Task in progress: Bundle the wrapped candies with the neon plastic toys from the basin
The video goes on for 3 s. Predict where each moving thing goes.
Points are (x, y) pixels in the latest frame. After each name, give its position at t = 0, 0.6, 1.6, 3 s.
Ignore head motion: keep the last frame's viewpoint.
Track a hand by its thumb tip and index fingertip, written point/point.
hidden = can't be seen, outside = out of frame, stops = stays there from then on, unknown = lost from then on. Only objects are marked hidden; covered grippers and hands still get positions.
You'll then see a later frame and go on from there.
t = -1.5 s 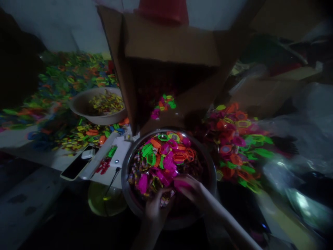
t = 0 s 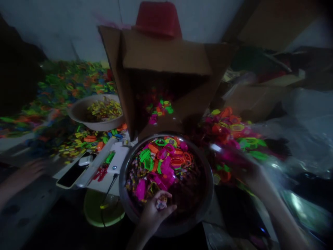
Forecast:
pink plastic toy: (167, 169) (166, 169) (170, 183) (179, 189)
left hand: (175, 205)/(170, 199) (166, 195)/(165, 190) (168, 198)/(167, 197) (170, 201)/(172, 199)
right hand: (225, 165)/(224, 153) (172, 174)/(172, 173) (172, 194)/(165, 188) (177, 196)/(170, 189)

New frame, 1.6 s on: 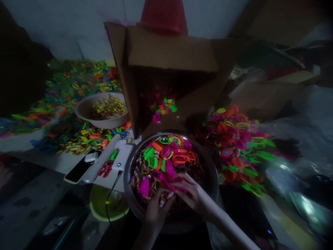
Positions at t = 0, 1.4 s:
pink plastic toy: (175, 181) (184, 187)

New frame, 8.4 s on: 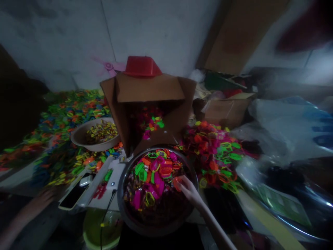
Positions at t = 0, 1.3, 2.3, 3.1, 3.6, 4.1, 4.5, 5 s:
orange plastic toy: (177, 183) (179, 194) (169, 197) (165, 208) (172, 219) hidden hidden hidden
pink plastic toy: (159, 184) (159, 184) (159, 184) (159, 184) (159, 184) (159, 184) (159, 184) (153, 198)
handful of wrapped candies: hidden (158, 220) (154, 212) (149, 216) (151, 221) (144, 225) (140, 232) (134, 219)
right hand: (175, 183)/(174, 182) (182, 183)/(172, 183) (169, 201)/(162, 196) (171, 216)/(155, 212) (162, 227)/(158, 224) (210, 169)/(209, 159) (156, 202)/(151, 188) (154, 207)/(151, 200)

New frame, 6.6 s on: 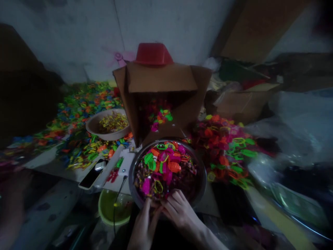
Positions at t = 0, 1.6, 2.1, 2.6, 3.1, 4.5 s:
left hand: (159, 209)/(157, 203) (135, 190)/(135, 188) (142, 172)/(140, 177) (146, 165)/(144, 166) unknown
right hand: (164, 209)/(161, 210) (232, 163)/(239, 149) (183, 192)/(177, 183) (181, 190)/(177, 185) (182, 190)/(177, 187) (183, 190)/(179, 191)

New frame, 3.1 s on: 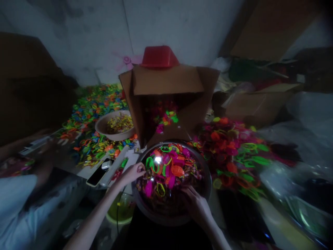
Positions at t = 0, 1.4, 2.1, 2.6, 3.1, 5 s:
right hand: (184, 195)/(179, 192) (185, 195)/(181, 195) (185, 195)/(182, 197) (185, 195)/(182, 197) (186, 194)/(184, 199) (157, 221)/(154, 193)

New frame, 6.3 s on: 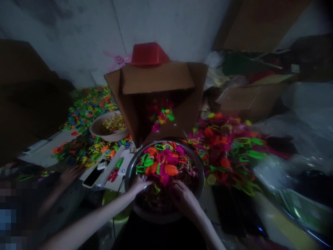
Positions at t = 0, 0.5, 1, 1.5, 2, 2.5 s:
pink plastic toy: hidden hidden hidden (181, 186) (164, 184) (161, 181)
handful of wrapped candies: (142, 181) (143, 180) (145, 182) (152, 188) (148, 192) (149, 195)
left hand: (151, 181)/(146, 177) (151, 178)/(150, 179) (152, 179)/(148, 177) (163, 194)/(160, 185) (155, 195)/(154, 187) (142, 199)/(155, 187)
right hand: (173, 193)/(169, 191) (175, 192)/(173, 192) (174, 195)/(170, 192) (183, 183)/(176, 180) (165, 191)/(156, 184) (163, 189)/(154, 178)

